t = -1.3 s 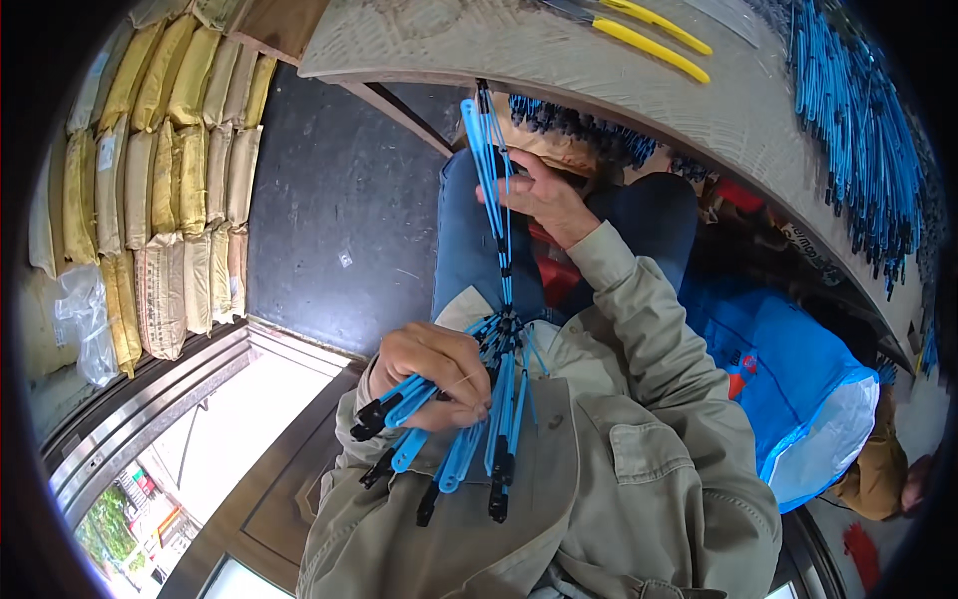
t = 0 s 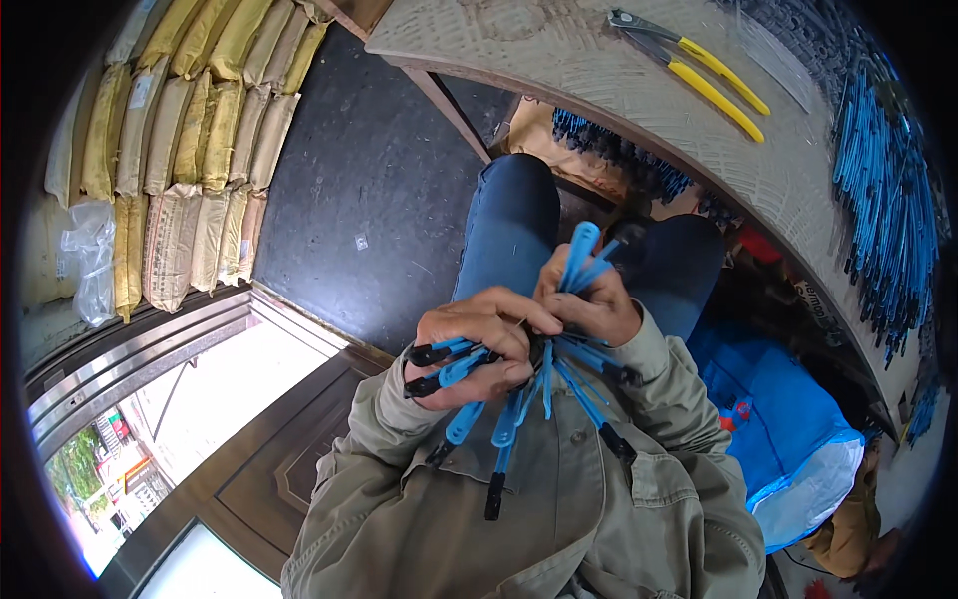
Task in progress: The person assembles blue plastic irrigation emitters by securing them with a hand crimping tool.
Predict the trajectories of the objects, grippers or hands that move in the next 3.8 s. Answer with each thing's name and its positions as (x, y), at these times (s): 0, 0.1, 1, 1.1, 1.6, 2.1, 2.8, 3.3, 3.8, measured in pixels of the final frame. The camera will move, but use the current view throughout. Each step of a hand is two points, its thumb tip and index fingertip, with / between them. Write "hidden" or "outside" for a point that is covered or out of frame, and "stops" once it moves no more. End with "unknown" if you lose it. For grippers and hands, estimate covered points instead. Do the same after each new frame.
bundle of blue plastic ribs with black tips: (539, 353) (541, 352) (544, 337) (547, 340) (545, 353) (534, 366) (537, 369) (544, 348) (562, 302)
left hand: (529, 374)/(519, 367) (528, 376)/(520, 369) (538, 338)/(533, 334) (543, 345)/(539, 339) (548, 393)/(543, 348) (524, 426)/(516, 364) (518, 417)/(520, 369) (522, 358)/(532, 338) (551, 298)/(553, 280)
right hand: (545, 310)/(549, 297) (530, 297)/(534, 282) (542, 374)/(566, 322) (539, 375)/(560, 329) (541, 393)/(559, 337) (534, 403)/(543, 353) (547, 398)/(556, 355) (563, 344)/(595, 226) (574, 303)/(571, 270)

